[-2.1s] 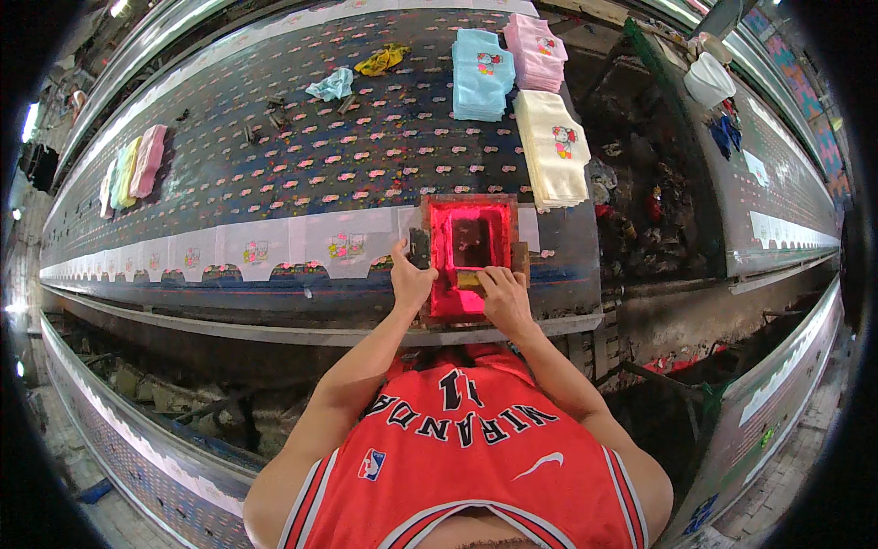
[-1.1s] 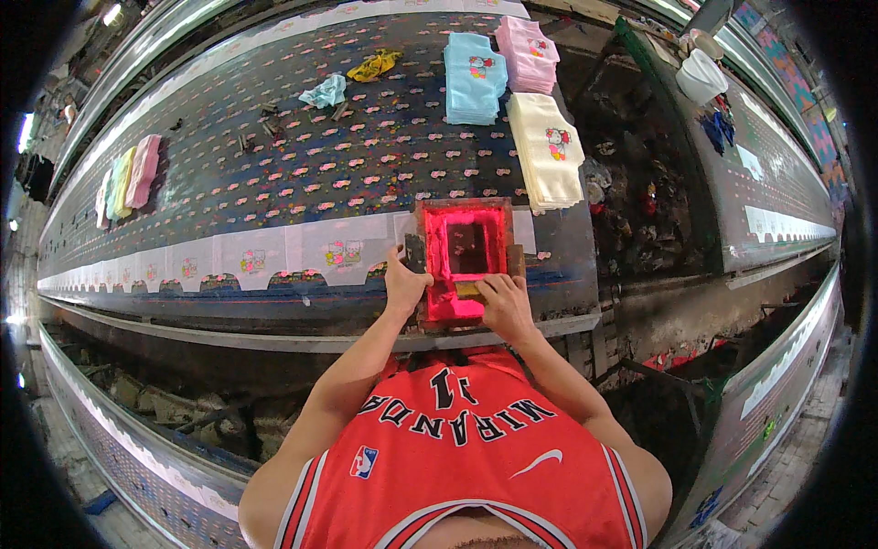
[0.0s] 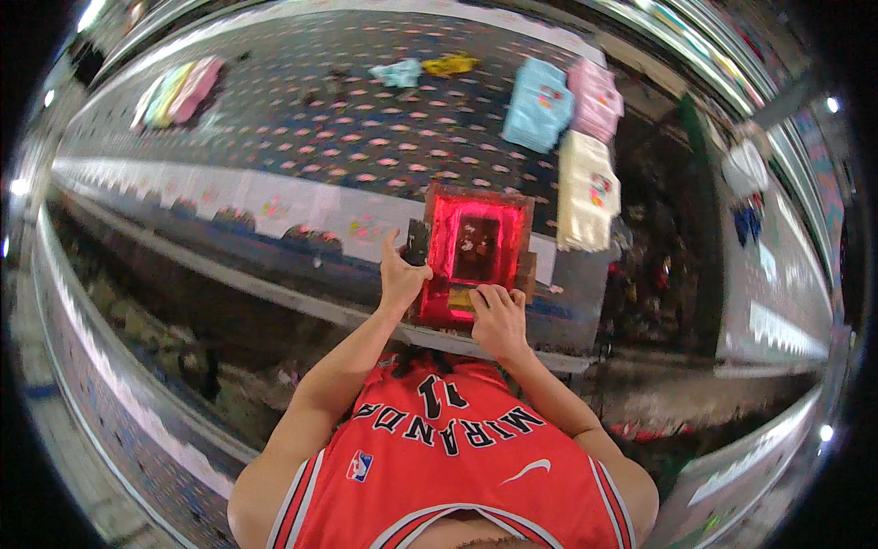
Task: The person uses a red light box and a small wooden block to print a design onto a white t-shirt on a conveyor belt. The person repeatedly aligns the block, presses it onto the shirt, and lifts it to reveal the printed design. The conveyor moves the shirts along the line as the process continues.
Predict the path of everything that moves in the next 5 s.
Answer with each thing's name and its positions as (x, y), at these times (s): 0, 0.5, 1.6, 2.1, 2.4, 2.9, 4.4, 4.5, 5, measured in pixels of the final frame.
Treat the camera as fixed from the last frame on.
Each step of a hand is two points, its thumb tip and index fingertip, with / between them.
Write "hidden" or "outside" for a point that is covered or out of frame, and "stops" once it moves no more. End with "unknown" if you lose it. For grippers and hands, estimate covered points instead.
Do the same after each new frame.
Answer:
wooden printing screen with pink ink: (473, 258) (280, 314) (324, 492) outside (421, 538) stops
small wooden squeegee block: (465, 299) (321, 350) (333, 459) (420, 523) (431, 514) (427, 511) (432, 523) (431, 528) outside
left hand: (425, 272)/(395, 233) (280, 356)/(243, 354) (365, 493)/(374, 512) (449, 546)/outside (455, 538)/(461, 547) (451, 531)/(456, 540) (454, 531)/outside stops
right hand: (475, 312)/(473, 293) (345, 355)/(319, 345) (271, 467)/(277, 461) (369, 527)/(362, 533) (383, 519)/(374, 525) (379, 518)/(370, 523) (430, 514)/(427, 526) (427, 520)/(424, 529) outside

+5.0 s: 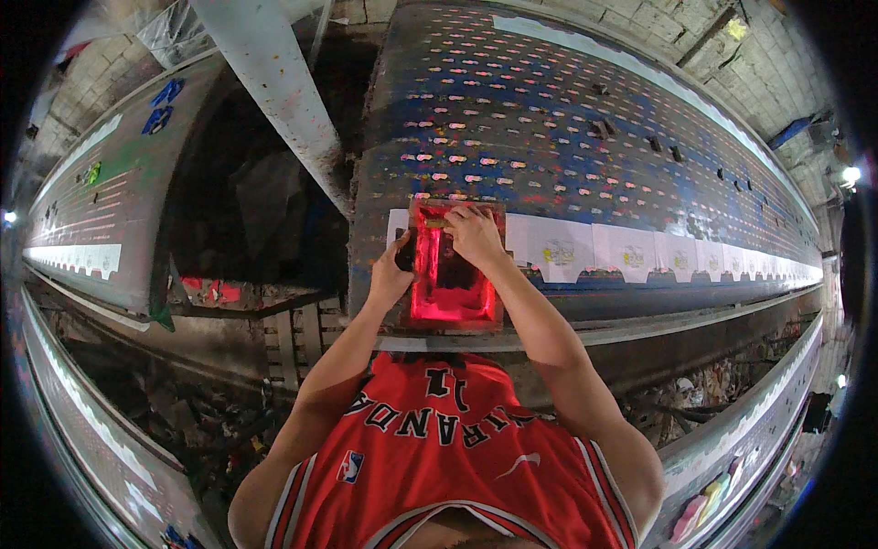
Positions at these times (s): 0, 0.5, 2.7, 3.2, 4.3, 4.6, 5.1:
wooden printing screen with pink ink: (456, 266) (455, 264) (548, 272) (547, 270) (620, 268) stops
small wooden squeegee block: (442, 222) (467, 270) (551, 302) (550, 258) (628, 283) (629, 283) (627, 290)
left hand: (415, 270)/(406, 233) (420, 264)/(406, 233) (514, 274)/(492, 236) (513, 275)/(492, 236) (595, 274)/(582, 241) stops
right hand: (450, 229)/(451, 221) (477, 267)/(468, 258) (561, 312)/(558, 297) (559, 264)/(557, 253) (635, 294)/(634, 279) stops

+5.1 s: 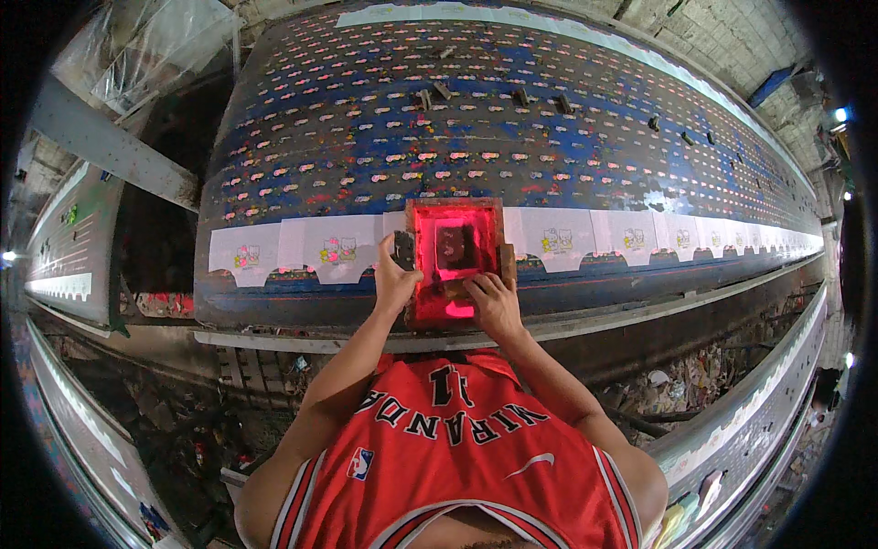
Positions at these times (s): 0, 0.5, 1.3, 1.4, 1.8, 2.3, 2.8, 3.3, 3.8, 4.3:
wooden printing screen with pink ink: (456, 262) (457, 263) (549, 255) (548, 255) (551, 255) (553, 257) (550, 257) (551, 258) (559, 255) (625, 253)
small wooden squeegee block: (460, 288) (457, 241) (553, 272) (553, 273) (555, 275) (558, 275) (557, 273) (552, 221) (563, 270) (633, 265)
left hand: (417, 273)/(394, 235) (417, 272)/(394, 235) (514, 264)/(489, 228) (515, 265)/(489, 229) (519, 266)/(495, 229) (521, 266)/(498, 229) (518, 267)/(495, 230) (518, 268)/(495, 230) (527, 264)/(507, 226) (601, 262)/(583, 228)
right hand: (475, 298)/(466, 280) (469, 251)/(464, 239) (566, 285)/(563, 265) (565, 286)/(562, 267) (563, 286)/(562, 268) (566, 285)/(564, 269) (568, 287)/(565, 268) (560, 233)/(556, 218) (576, 282)/(571, 264) (637, 273)/(637, 260)

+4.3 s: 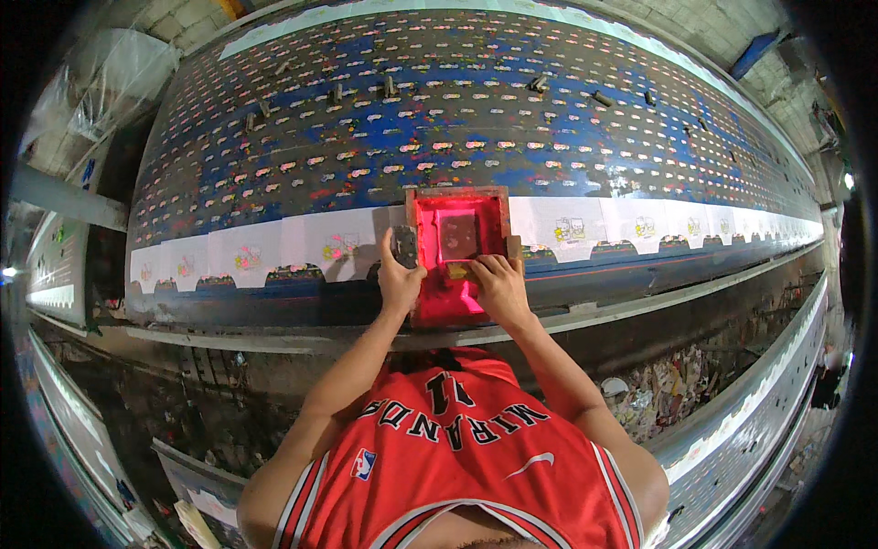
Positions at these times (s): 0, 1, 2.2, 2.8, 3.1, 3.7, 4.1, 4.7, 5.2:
wooden printing screen with pink ink: (458, 254) (463, 255) (464, 255) (565, 244) (566, 246) (564, 247) (565, 248) (609, 237) (632, 240)
small wooden squeegee block: (464, 270) (471, 273) (466, 273) (573, 256) (574, 259) (576, 276) (563, 206) (616, 251) (646, 254)
left hand: (420, 266)/(388, 228) (427, 267)/(396, 228) (426, 265)/(396, 228) (531, 256)/(501, 217) (533, 256)/(506, 218) (533, 258)/(506, 217) (533, 259)/(506, 218) (581, 251)/(558, 213) (611, 251)/(588, 219)
right hand: (474, 280)/(469, 264) (482, 291)/(478, 269) (480, 279)/(473, 265) (579, 264)/(577, 253) (581, 267)/(579, 255) (584, 281)/(580, 267) (571, 218)/(567, 210) (622, 258)/(621, 246) (652, 260)/(651, 250)

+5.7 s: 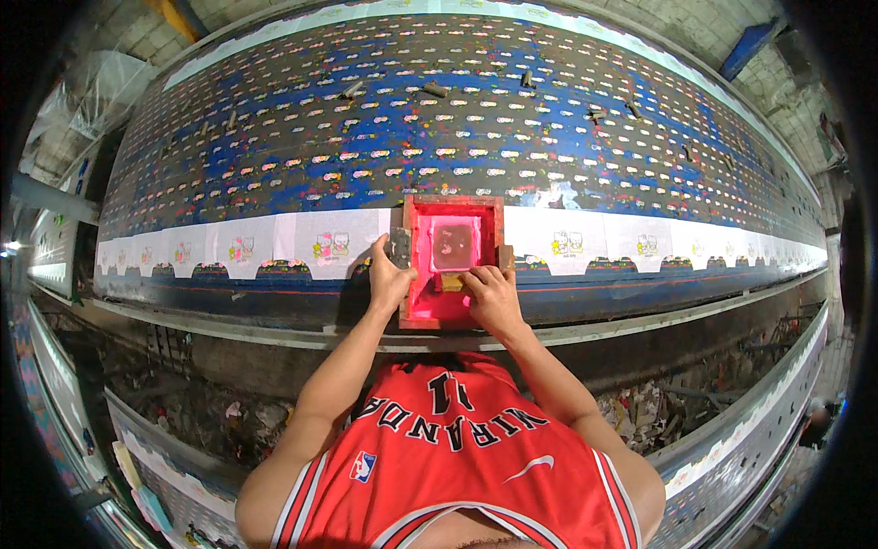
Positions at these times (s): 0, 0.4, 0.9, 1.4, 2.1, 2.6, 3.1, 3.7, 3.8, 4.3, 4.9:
wooden printing screen with pink ink: (453, 261) (453, 261) (452, 262) (516, 254) (555, 261) (557, 260) (555, 260) (556, 262) (556, 260) (616, 255) (632, 259)
small wooden squeegee block: (456, 281) (457, 292) (453, 260) (517, 273) (563, 279) (563, 278) (566, 287) (560, 237) (561, 269) (626, 269) (642, 273)
left hand: (413, 271)/(386, 235) (415, 271)/(390, 235) (415, 272)/(390, 235) (475, 265)/(444, 225) (523, 270)/(494, 238) (525, 270)/(502, 240) (525, 272)/(500, 243) (527, 272)/(502, 243) (525, 271)/(502, 241) (588, 266)/(566, 235) (611, 269)/(592, 241)
right hand: (469, 291)/(465, 277) (469, 299)/(462, 284) (466, 267)/(460, 250) (530, 281)/(527, 268) (575, 285)/(571, 273) (576, 288)/(572, 273) (577, 295)/(573, 280) (571, 247)/(567, 235) (573, 275)/(568, 259) (636, 281)/(634, 265) (651, 286)/(648, 268)

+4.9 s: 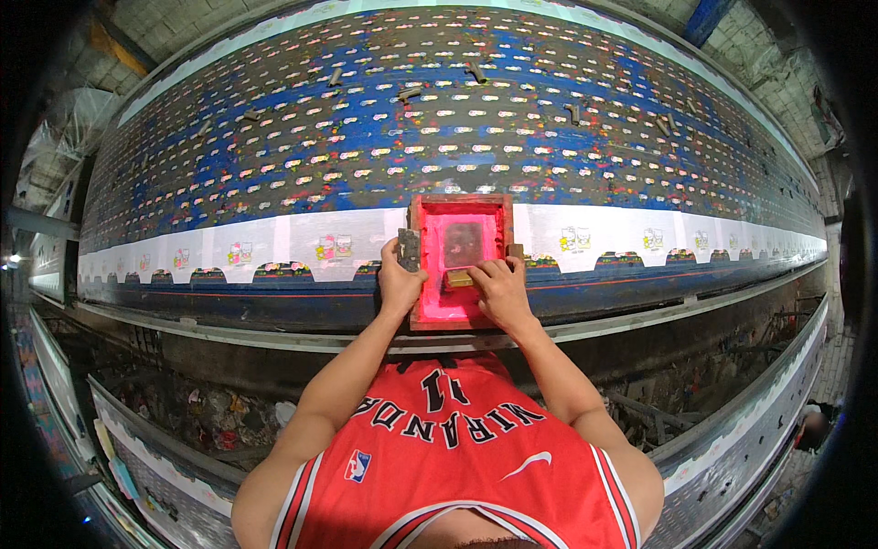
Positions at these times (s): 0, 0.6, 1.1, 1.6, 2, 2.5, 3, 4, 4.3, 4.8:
wooden printing screen with pink ink: (461, 259) (459, 260) (460, 263) (463, 259) (553, 252) (568, 254) (567, 254) (576, 257) (633, 249) (644, 252)
small wooden squeegee block: (464, 277) (460, 280) (458, 225) (463, 278) (558, 269) (574, 272) (573, 272) (581, 274) (637, 262) (650, 267)
left hand: (424, 272)/(397, 240) (424, 274)/(400, 239) (425, 274)/(401, 240) (428, 272)/(400, 237) (518, 267)/(485, 231) (537, 267)/(504, 229) (537, 267)/(511, 227) (549, 273)/(520, 229) (607, 261)/(584, 223) (621, 263)/(602, 229)
right hand: (483, 294)/(471, 272) (481, 297)/(469, 275) (474, 236)/(465, 219) (484, 294)/(473, 271) (573, 278)/(565, 263) (587, 279)/(582, 267) (587, 281)/(581, 268) (596, 281)/(590, 269) (645, 271)/(642, 259) (659, 273)/(656, 262)

